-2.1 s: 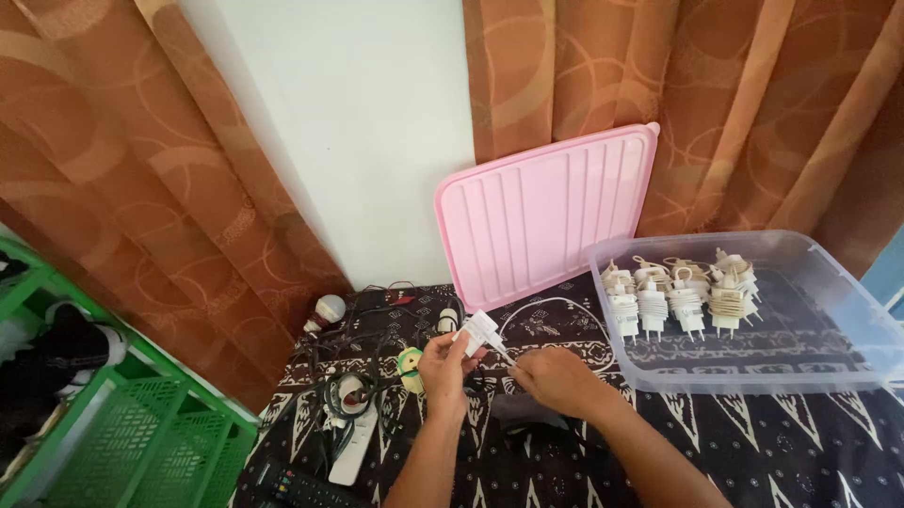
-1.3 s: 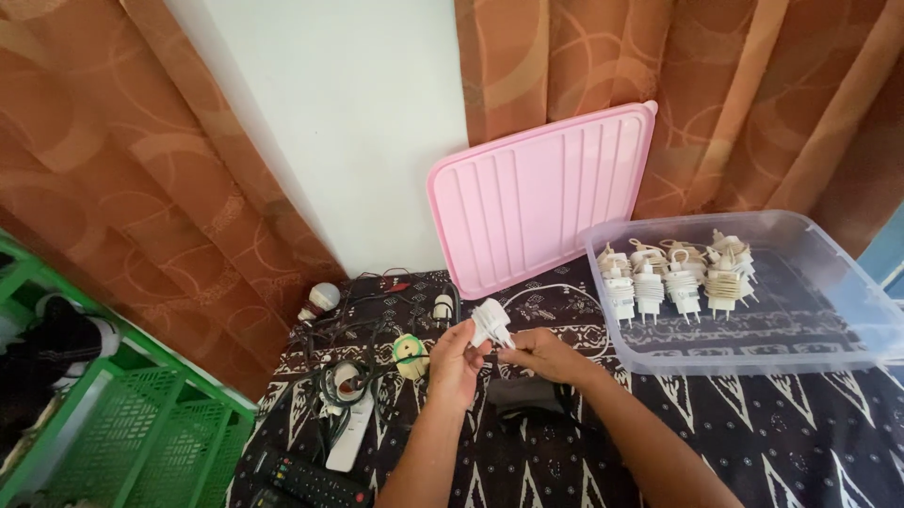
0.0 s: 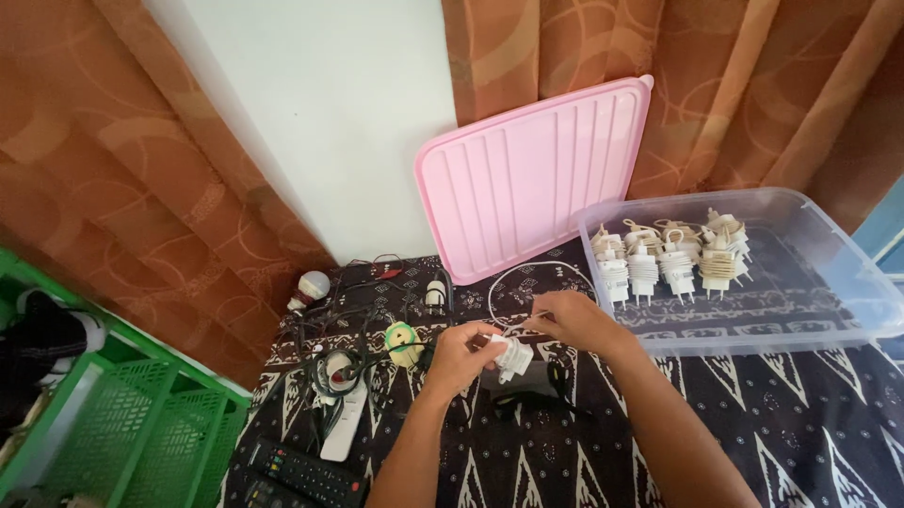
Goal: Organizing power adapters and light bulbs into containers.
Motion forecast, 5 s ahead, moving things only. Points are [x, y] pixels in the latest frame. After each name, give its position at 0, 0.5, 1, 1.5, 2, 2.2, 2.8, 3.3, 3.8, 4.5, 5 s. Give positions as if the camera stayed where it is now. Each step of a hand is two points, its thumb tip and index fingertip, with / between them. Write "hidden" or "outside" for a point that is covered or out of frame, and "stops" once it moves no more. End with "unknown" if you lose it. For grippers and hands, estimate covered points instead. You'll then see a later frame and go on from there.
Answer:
white power adapter with cable: [511, 357] [504, 337] [497, 327] [496, 321] [482, 310] [482, 306] [490, 310] [488, 307] [466, 300] [480, 302] [512, 348]
left hand: [503, 345]/[501, 336] [497, 332]/[488, 328] [490, 326]/[479, 311] [485, 322]/[477, 302] [469, 314]/[466, 309] [463, 310]/[464, 309] [474, 313]/[474, 313] [477, 318]/[473, 305] [456, 311]/[450, 303] [460, 310]/[466, 303] [494, 343]/[498, 330]
right hand: [525, 327]/[540, 320] [517, 327]/[533, 324] [513, 326]/[521, 323] [513, 324]/[526, 324] [497, 354]/[512, 346] [495, 337]/[513, 328] [500, 327]/[508, 294] [501, 323]/[509, 294] [506, 342]/[529, 347] [504, 343]/[516, 344] [523, 338]/[528, 330]

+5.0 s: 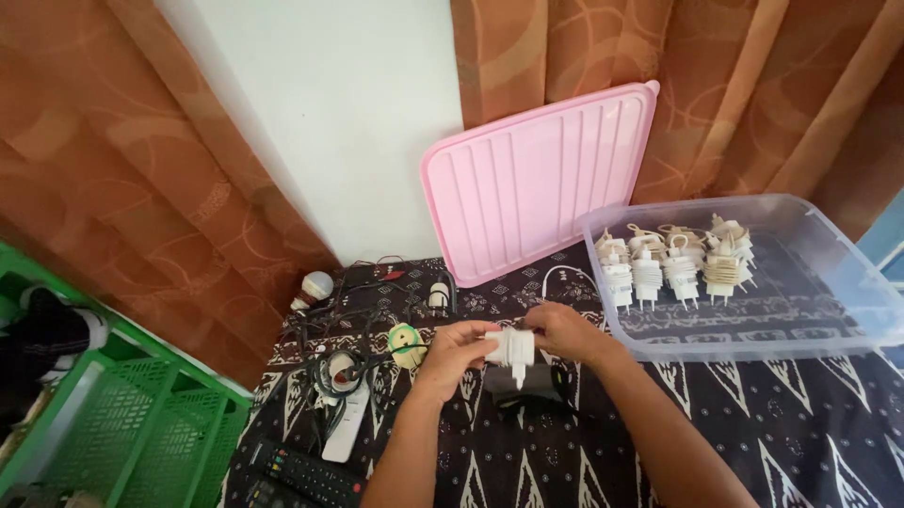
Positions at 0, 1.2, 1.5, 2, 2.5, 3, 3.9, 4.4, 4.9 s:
white power adapter with cable: [513, 349] [509, 357] [499, 343] [489, 322] [475, 306] [465, 299] [522, 360] [513, 349] [501, 331]
left hand: [495, 343]/[499, 330] [498, 353]/[494, 334] [492, 344]/[491, 324] [479, 327]/[471, 306] [461, 315]/[455, 302] [449, 310]/[446, 301] [504, 354]/[510, 341] [499, 344]/[497, 333] [490, 332]/[486, 320]
right hand: [524, 339]/[529, 331] [510, 337]/[526, 334] [512, 344]/[526, 341] [516, 353]/[523, 352] [514, 359]/[516, 355] [517, 344]/[521, 344] [525, 309]/[527, 306] [521, 317]/[526, 312] [512, 322]/[513, 317]

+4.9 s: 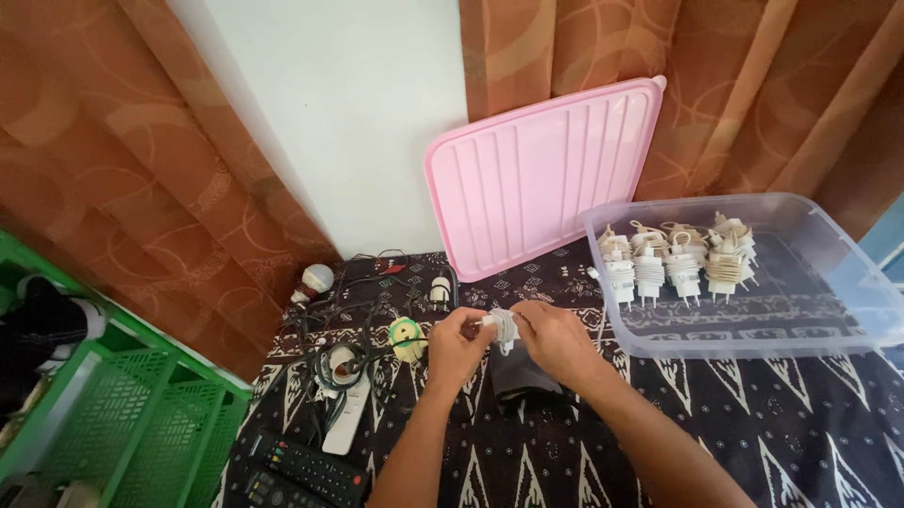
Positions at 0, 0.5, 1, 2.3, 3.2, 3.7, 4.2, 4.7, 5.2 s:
white power adapter with cable: [503, 327] [496, 315] [486, 306] [506, 335] [509, 361] [501, 334] [488, 315] [473, 301] [469, 298]
left hand: [492, 328]/[487, 316] [485, 321]/[478, 312] [472, 312]/[467, 308] [484, 325]/[492, 320] [497, 349]/[498, 342] [487, 327]/[481, 321] [475, 316]/[470, 313] [455, 310]/[453, 308] [451, 308]/[453, 309]
right hand: [514, 318]/[515, 313] [509, 327]/[515, 327] [499, 332]/[508, 337] [512, 359]/[509, 364] [529, 321]/[547, 316] [521, 329]/[526, 327] [506, 336]/[511, 336] [507, 333]/[502, 318] [502, 327]/[501, 322]

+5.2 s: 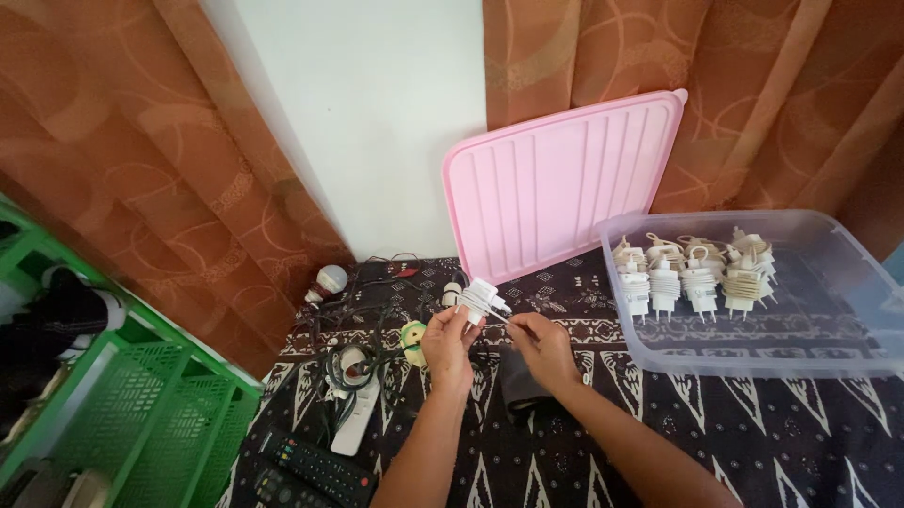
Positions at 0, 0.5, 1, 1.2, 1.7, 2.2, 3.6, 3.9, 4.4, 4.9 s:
white power adapter with cable: [479, 299] [486, 304] [514, 349] [510, 353] [516, 353] [512, 333] [497, 308] [500, 310] [501, 321] [495, 323]
left hand: [460, 309]/[462, 310] [463, 310]/[471, 300] [496, 333]/[508, 326] [496, 339]/[506, 330] [502, 342]/[508, 330] [496, 327]/[496, 314] [479, 316]/[482, 297] [494, 319]/[490, 304] [497, 328]/[501, 309] [478, 321]/[500, 319]
right hand: [510, 330]/[511, 324] [509, 335]/[503, 334] [524, 344]/[521, 336] [522, 342]/[540, 336] [531, 330]/[536, 325] [531, 326]/[525, 318] [514, 328]/[518, 305] [514, 328]/[517, 313] [507, 336]/[513, 322] [539, 329]/[529, 301]

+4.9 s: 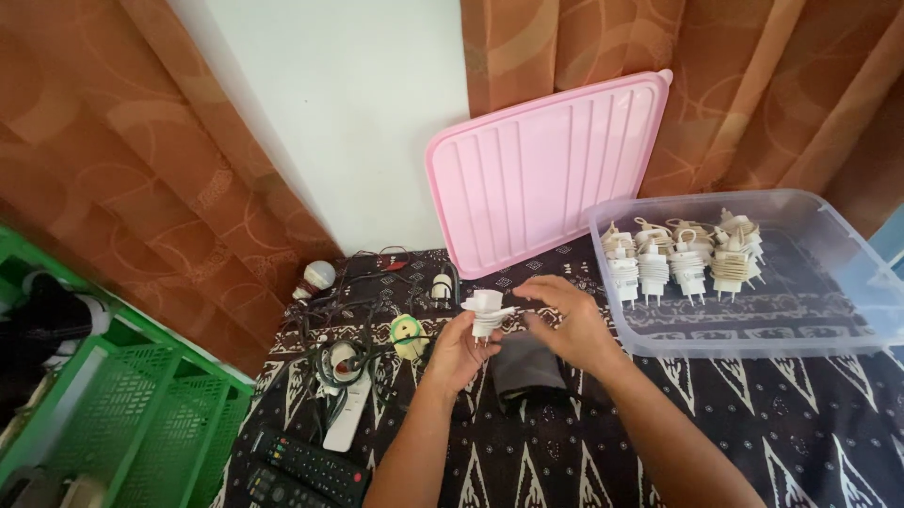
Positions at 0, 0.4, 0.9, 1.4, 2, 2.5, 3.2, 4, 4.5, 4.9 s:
left hand: [469, 312]/[491, 309] [471, 310]/[495, 314] [486, 314]/[504, 310] [481, 311]/[498, 312] [479, 310]/[479, 288] [493, 317]/[489, 294] [495, 322]/[484, 296] [498, 327]/[488, 298] [499, 324]/[493, 298] [495, 322]/[500, 302]
right hand: [529, 318]/[518, 291] [510, 330]/[501, 306] [513, 323]/[500, 316] [518, 329]/[504, 311] [524, 297]/[520, 290] [519, 301]/[517, 299] [506, 328]/[500, 309] [511, 330]/[505, 321] [510, 328]/[510, 314] [514, 315]/[506, 301]

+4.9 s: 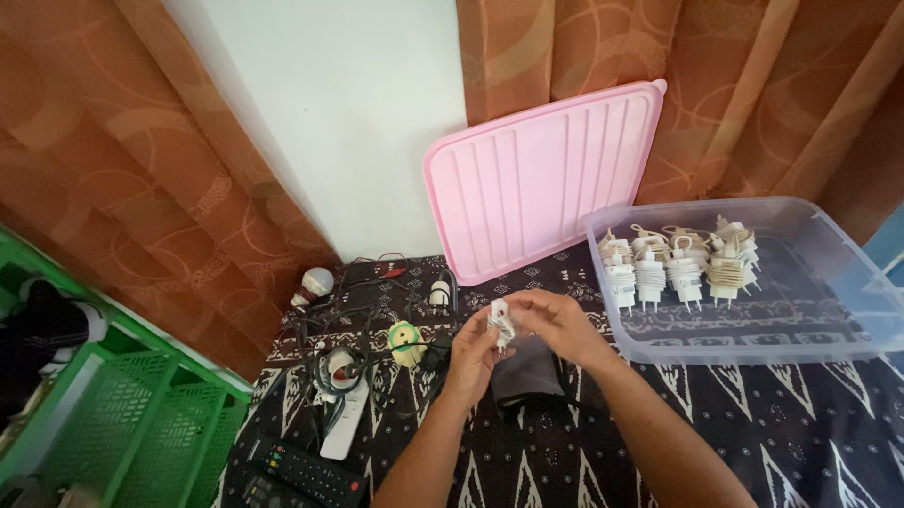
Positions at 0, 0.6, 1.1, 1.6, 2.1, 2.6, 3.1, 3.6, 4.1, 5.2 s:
left hand: [494, 328]/[498, 308] [493, 327]/[491, 307] [486, 324]/[499, 315] [485, 325]/[500, 318] [510, 339]/[495, 301] [511, 353]/[488, 305] [516, 351]/[502, 318] [519, 350]/[502, 327] [517, 354]/[504, 331] [500, 344]/[506, 326]
right hand: [512, 321]/[505, 307] [510, 332]/[511, 317] [515, 343]/[499, 299] [519, 334]/[510, 320] [521, 328]/[516, 319] [530, 320]/[526, 311] [529, 324]/[522, 315] stops

